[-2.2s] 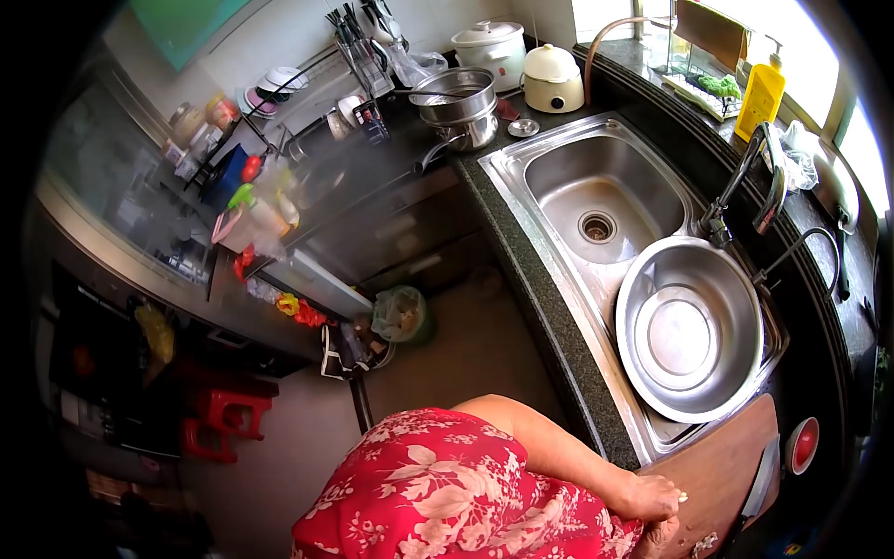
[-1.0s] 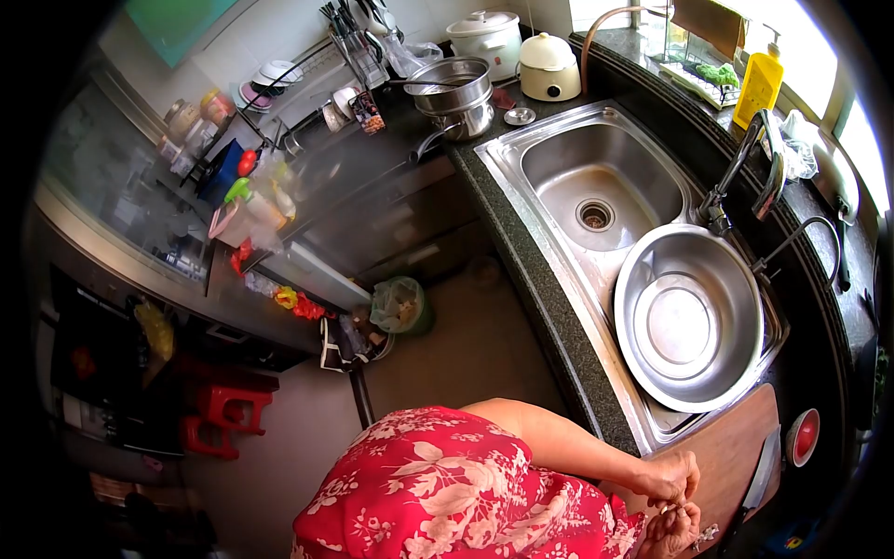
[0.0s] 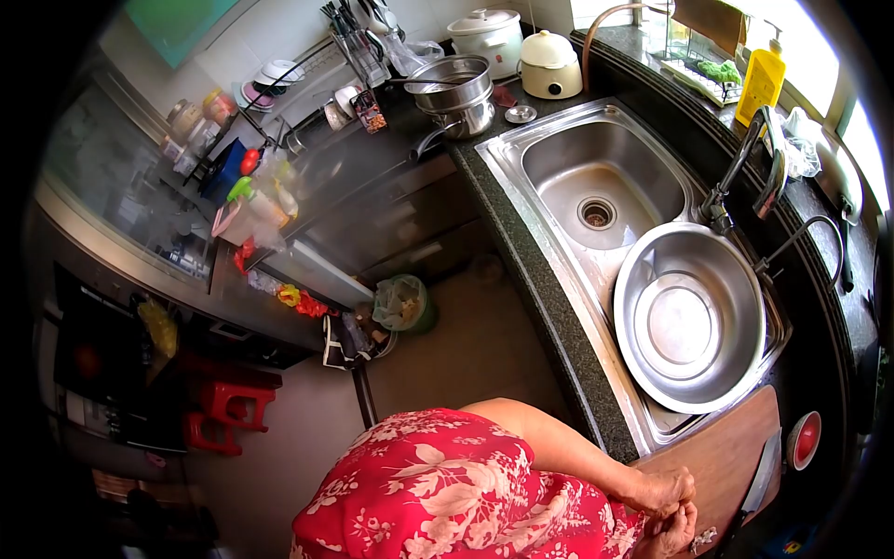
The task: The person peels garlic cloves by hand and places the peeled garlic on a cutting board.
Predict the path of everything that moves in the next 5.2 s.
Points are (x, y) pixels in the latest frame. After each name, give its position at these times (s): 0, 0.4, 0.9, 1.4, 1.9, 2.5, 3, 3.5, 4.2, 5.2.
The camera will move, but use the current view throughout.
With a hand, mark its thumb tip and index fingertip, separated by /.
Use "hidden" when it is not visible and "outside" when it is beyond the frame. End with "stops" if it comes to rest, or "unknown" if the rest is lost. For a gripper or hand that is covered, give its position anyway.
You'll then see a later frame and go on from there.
garlic clove: (683, 503) hidden hidden hidden (668, 517) (688, 489) hidden hidden hidden hidden
left hand: (675, 507)/(673, 509) (683, 505)/(680, 507) (662, 513)/(662, 512) (662, 513)/(659, 510) (661, 512)/(660, 510) (702, 464)/(694, 463) (694, 531)/(688, 533) (687, 529)/(690, 526) (684, 508)/(688, 505) (681, 420)/(667, 424)
right hand: (673, 507)/(676, 500) (688, 509)/(683, 510) (698, 526)/(695, 532) (703, 543)/(707, 534) (698, 538)/(704, 534) (699, 541)/(699, 540) (687, 537)/(689, 536) (691, 532)/(690, 528) (697, 500)/(691, 501) (687, 427)/(680, 428)

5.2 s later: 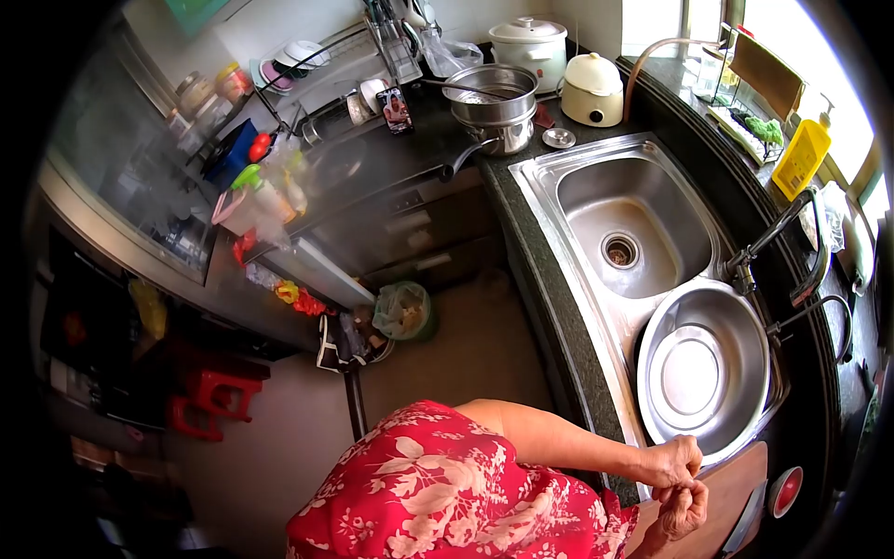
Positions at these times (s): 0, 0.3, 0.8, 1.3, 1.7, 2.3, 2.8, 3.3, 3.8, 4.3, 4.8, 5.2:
left hand: (691, 482)/(678, 485) (684, 476)/(683, 480) (676, 480)/(668, 482) (663, 479)/(661, 482) (667, 475)/(662, 477) (675, 479)/(670, 481) (669, 476)/(667, 479) (668, 474)/(669, 475) (674, 476)/(672, 478) stops
right hand: (691, 484)/(685, 484) (697, 480)/(690, 485) (678, 485)/(674, 479) (669, 482)/(663, 479) (672, 479)/(665, 478) (679, 478)/(673, 477) (675, 478)/(671, 476) (675, 477)/(670, 476) (682, 477)/(677, 481) stops

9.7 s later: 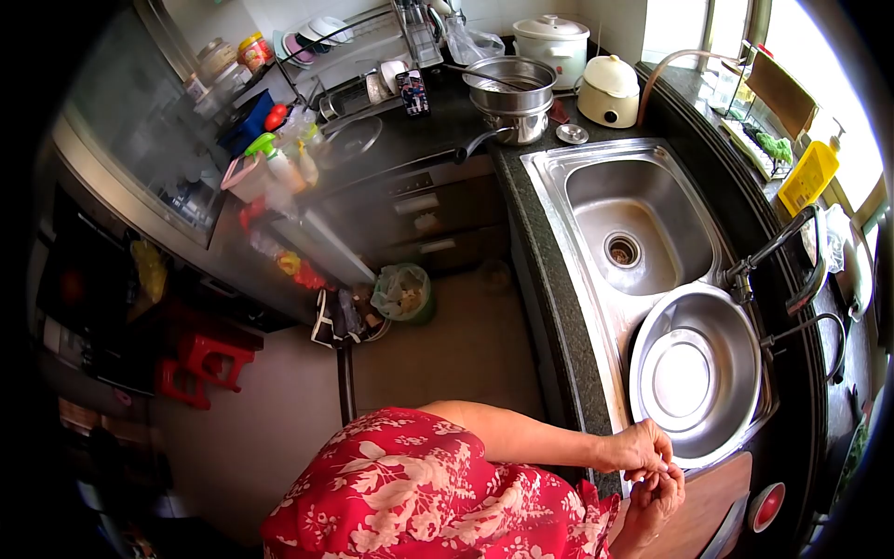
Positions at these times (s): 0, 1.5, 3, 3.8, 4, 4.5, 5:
garlic clove: (662, 467) (658, 534) hidden hidden hidden hidden hidden
garlic clove: hidden hidden hidden hidden hidden (602, 502) (510, 368)
left hand: (666, 470)/(659, 470) (637, 545)/(641, 542) (662, 495)/(662, 493) (644, 470)/(639, 470) (637, 493)/(631, 494) (599, 503)/(591, 506) (503, 365)/(504, 370)
right hand: (669, 471)/(667, 467) outside (658, 507)/(656, 503) (643, 474)/(642, 472) (632, 504)/(635, 493) (607, 509)/(600, 507) (516, 377)/(515, 380)

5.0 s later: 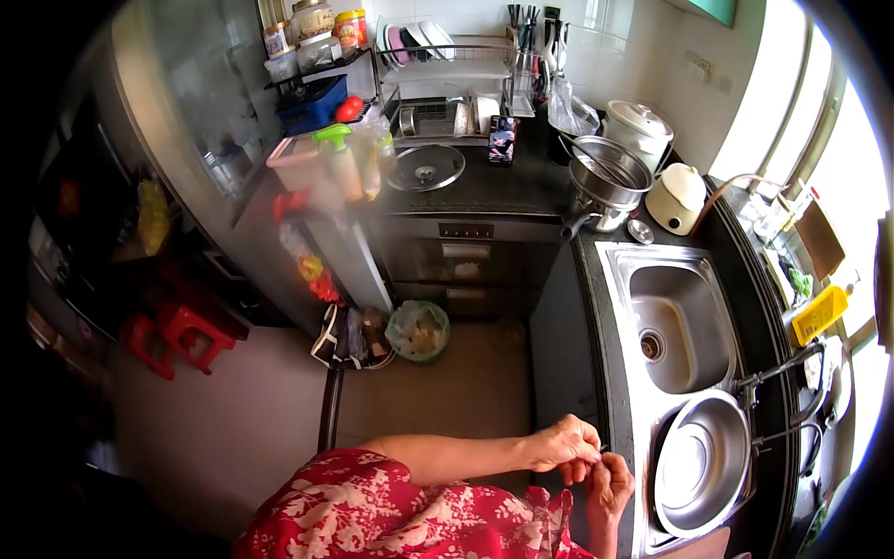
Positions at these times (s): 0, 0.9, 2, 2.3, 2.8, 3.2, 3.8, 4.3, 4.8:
garlic clove: (599, 454) (527, 324) (558, 337) (556, 348) (557, 340) (560, 340) (560, 342) (562, 345) (568, 340)
left hand: (600, 453)/(598, 456) (525, 318)/(526, 323) (558, 331)/(554, 333) (559, 336)/(558, 339) (559, 329)/(558, 334) (562, 330)/(561, 335) stops
right hand: (601, 461)/(596, 464) (532, 330)/(529, 333) (563, 340)/(555, 344) (562, 348)/(557, 353) (561, 345)/(559, 344) (562, 344)/(561, 344) (565, 344)/(560, 347) (569, 348)/(561, 353) (576, 343)/(569, 346)

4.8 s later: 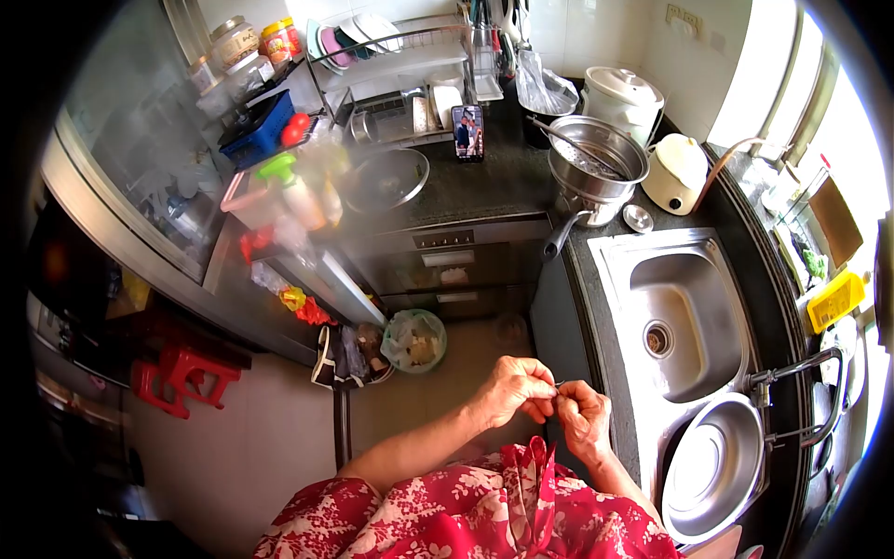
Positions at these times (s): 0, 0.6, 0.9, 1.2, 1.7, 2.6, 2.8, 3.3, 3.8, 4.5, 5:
garlic clove: (556, 389) (551, 375) (544, 384) (543, 388) (539, 397) (545, 396) (546, 387) (550, 387) (552, 384) (552, 388) (538, 371)
left hand: (553, 387)/(553, 387) (548, 386)/(555, 384) (541, 389)/(548, 381) (541, 389)/(544, 391) (538, 389)/(539, 392) (545, 390)/(543, 392) (543, 384)/(545, 385) (552, 380)/(550, 388) (552, 380)/(552, 385) (550, 384)/(551, 387) (530, 360)/(543, 362)
right hand: (566, 392)/(559, 394) (555, 378)/(553, 391) (551, 385)/(547, 395) (550, 387)/(544, 394) (548, 391)/(541, 396) (553, 393)/(549, 398) (556, 385)/(553, 392) (557, 386)/(554, 392) (556, 385)/(556, 392) (556, 389)/(550, 393) (581, 378)/(578, 378)

